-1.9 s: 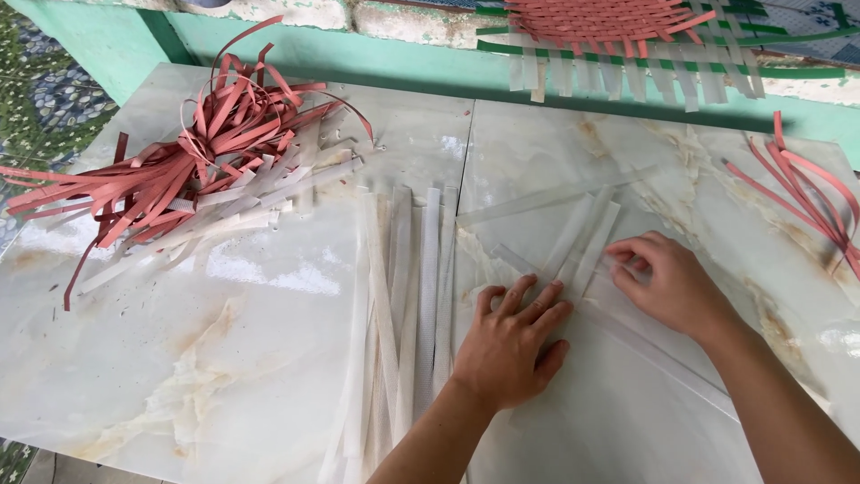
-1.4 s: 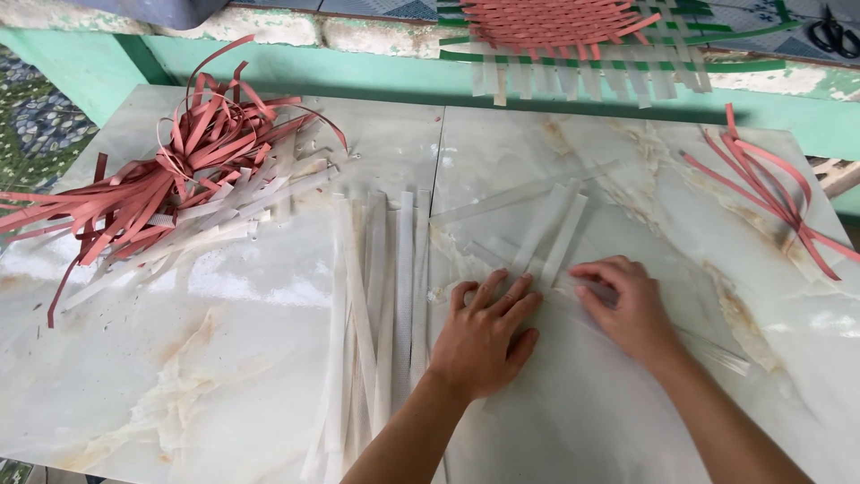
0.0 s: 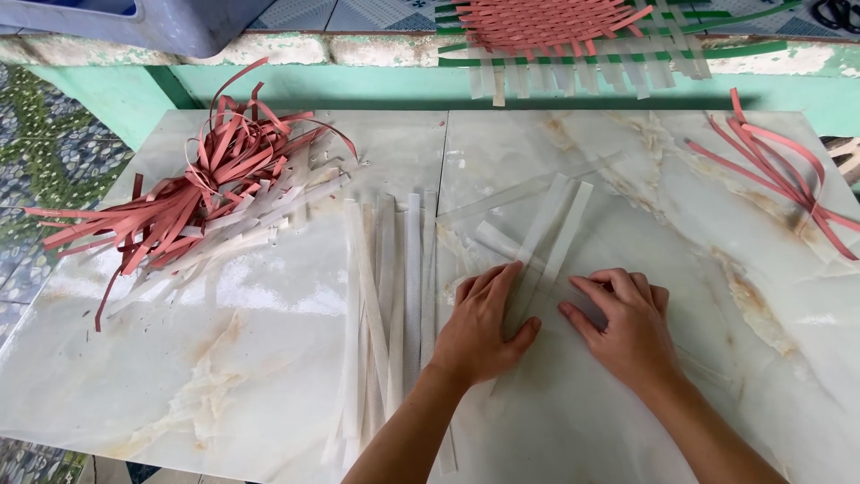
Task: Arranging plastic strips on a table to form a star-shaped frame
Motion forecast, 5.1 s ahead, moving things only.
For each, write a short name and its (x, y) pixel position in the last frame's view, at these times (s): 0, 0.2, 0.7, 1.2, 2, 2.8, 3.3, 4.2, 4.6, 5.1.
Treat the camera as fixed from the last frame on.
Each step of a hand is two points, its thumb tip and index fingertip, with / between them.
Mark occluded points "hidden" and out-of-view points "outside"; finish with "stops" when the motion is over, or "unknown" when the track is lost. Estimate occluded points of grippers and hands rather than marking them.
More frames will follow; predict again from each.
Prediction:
white plastic strip: (544, 282) (547, 281) (548, 286) (549, 281) (554, 289) (554, 298) (554, 290) (551, 286) (541, 283) (540, 282)
off-white plastic strip: (527, 276) (532, 272) (534, 276) (533, 272) (538, 280) (535, 292) (533, 290) (538, 284) (528, 281) (527, 280)
translucent plastic strip: (594, 294) (596, 291) (595, 295) (589, 291) (595, 298) (607, 297) (614, 285) (612, 283) (616, 286) (618, 290)
clear plastic strip: (586, 305) (590, 305) (591, 314) (591, 310) (599, 314) (604, 319) (607, 305) (610, 312) (612, 306) (616, 304)
left hand: (535, 324)/(519, 262) (520, 310)/(533, 288) (536, 321)/(531, 309) (539, 321)/(528, 310) (535, 321)/(540, 298) (500, 296)/(513, 271) (511, 315)/(515, 315) (540, 347)/(545, 326) (533, 340)/(535, 318) (534, 337)/(535, 320)
right hand: (568, 306)/(572, 282) (575, 305)/(573, 284) (587, 292)/(581, 280) (565, 299)/(572, 283) (574, 310)/(575, 301) (587, 315)/(577, 292) (589, 306)/(587, 280) (579, 305)/(572, 289) (584, 302)/(580, 292) (585, 301)/(581, 292)

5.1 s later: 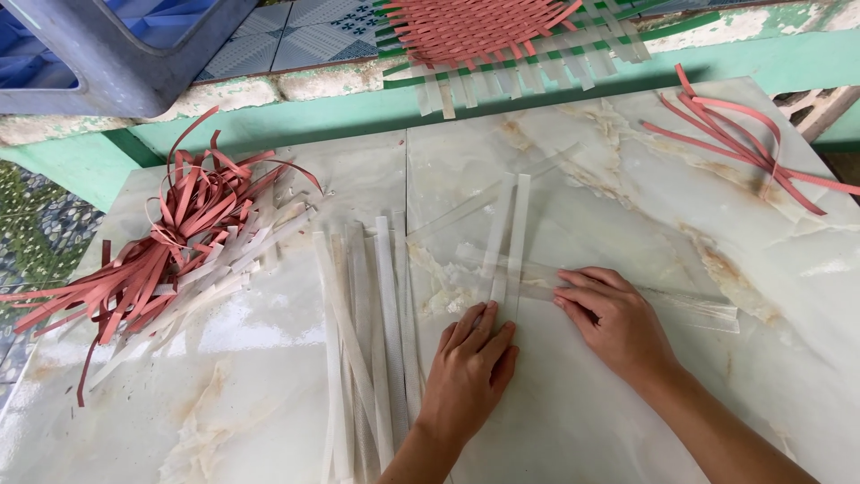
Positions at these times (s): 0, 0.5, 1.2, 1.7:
left hand: (513, 346)/(512, 328) (511, 345)/(511, 336) (401, 349)/(389, 313) (397, 360)/(364, 376)
right hand: (561, 300)/(556, 291) (561, 299)/(556, 278) (578, 336)/(580, 298) (553, 419)/(556, 375)

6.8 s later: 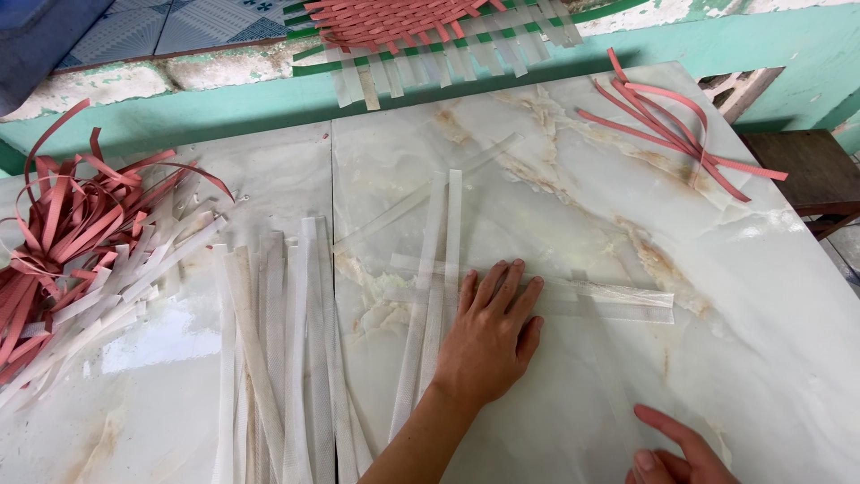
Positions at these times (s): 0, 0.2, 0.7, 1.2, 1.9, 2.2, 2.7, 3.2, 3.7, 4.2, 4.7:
clear plastic strip: (527, 302) (529, 303) (529, 302) (532, 299) (545, 297) (541, 294) (540, 293) (542, 296) (541, 299) (542, 298) (531, 295)
translucent greyish plastic strip: hidden (601, 338) (588, 330) stops
left hand: (537, 317)/(539, 281) (537, 317)/(540, 284) (538, 317)/(539, 280) (539, 321)/(542, 286) (541, 321)/(554, 295) (539, 322)/(546, 309) (542, 323)/(540, 312) (544, 324)/(538, 316) (547, 327)/(539, 319) (563, 337)/(578, 317) (303, 397)/(278, 421)

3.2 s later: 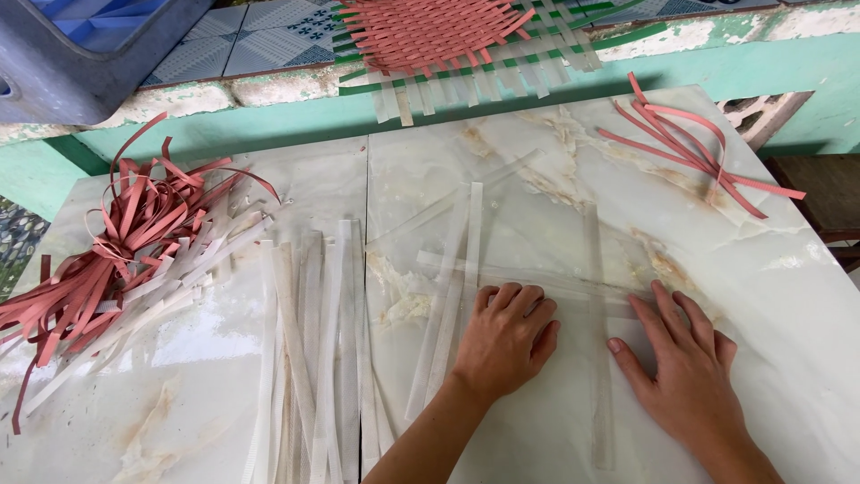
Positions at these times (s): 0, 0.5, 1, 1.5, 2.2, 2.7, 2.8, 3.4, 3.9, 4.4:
milky white plastic strip: hidden hidden hidden (328, 333) (534, 321) (837, 320) outside (775, 182) (700, 185) (630, 259)
left hand: (553, 321)/(548, 314) (555, 323)/(548, 316) (568, 330)/(582, 311) (330, 375)/(307, 395) (535, 413)/(526, 418) (602, 389)/(616, 382) (593, 352)/(601, 338) (612, 318)/(602, 291) (612, 320)/(601, 296) (591, 313)/(600, 293)
right hand: (615, 347)/(631, 302) (615, 347)/(633, 301) (614, 354)/(642, 302) (658, 334)/(684, 300) (559, 458)/(549, 419) (827, 410)/(801, 424) (854, 365)/(826, 377) (701, 244)/(705, 245) (674, 260)/(674, 264) (632, 310)/(652, 266)

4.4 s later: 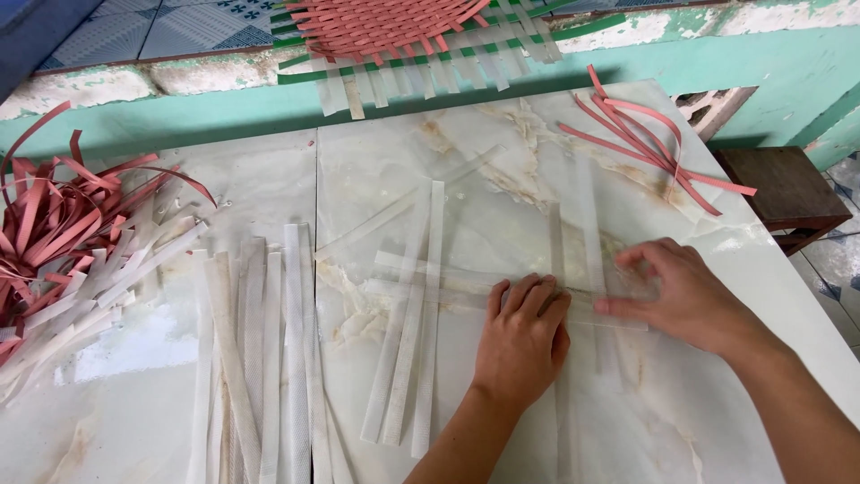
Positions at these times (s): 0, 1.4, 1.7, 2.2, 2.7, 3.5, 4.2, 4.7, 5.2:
milky white plastic strip: (594, 262) (580, 332) stops
textured white plastic strip: hidden hidden hidden hidden (302, 364) (292, 366) (268, 323) (749, 410) (769, 297)
thin clear plastic strip: (407, 202) (407, 202) (407, 202) (407, 202) (407, 202) (407, 202) (407, 202) (407, 202) (397, 185)
left hand: (556, 321)/(565, 300) (562, 318)/(568, 295) (563, 316)/(569, 295) (561, 323)/(584, 288) (320, 421)/(304, 427) (290, 445)/(280, 449) (264, 408)/(270, 414) (491, 418)/(481, 417) (344, 234)/(339, 231)
right hand: (597, 315)/(616, 269) (589, 456)/(582, 286) (582, 456)/(576, 286) (656, 443)/(704, 276) (693, 440)/(736, 330) (735, 428)/(753, 341) (755, 406)/(758, 342) (687, 443)/(634, 456) unknown

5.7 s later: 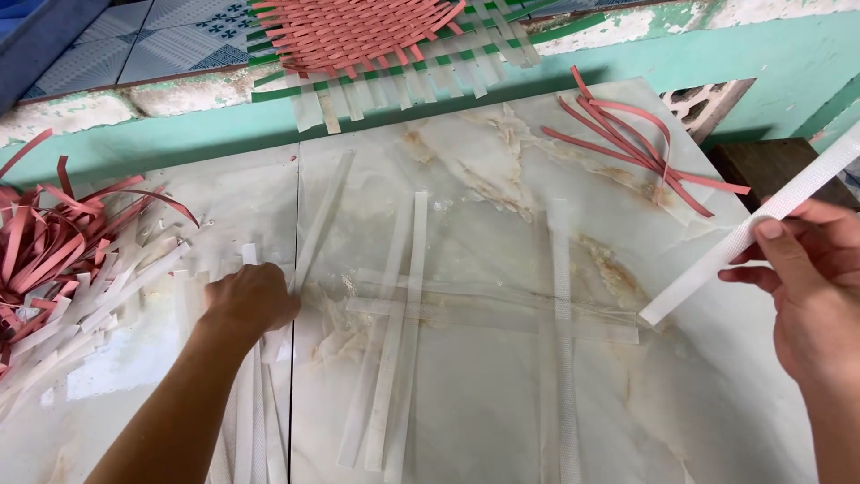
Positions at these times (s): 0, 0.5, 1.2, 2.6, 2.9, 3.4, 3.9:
textured white plastic strip: (773, 212) (733, 193) (623, 192) (604, 269) (603, 311) (595, 351) (590, 362)
thin clear plastic strip: (320, 229) (312, 260) stops
left hand: (275, 304)/(271, 310) (589, 378)/(549, 311) (591, 373)/(567, 318) (586, 374)/(566, 331) (593, 380)/(568, 333) (578, 366)/(569, 334) (581, 368)/(571, 332)
right hand: (770, 227)/(777, 206) (706, 231)/(717, 218) (621, 231)/(618, 224) (607, 318)/(617, 256) (604, 411)/(601, 284) (597, 472)/(593, 291) (590, 460)/(588, 289)

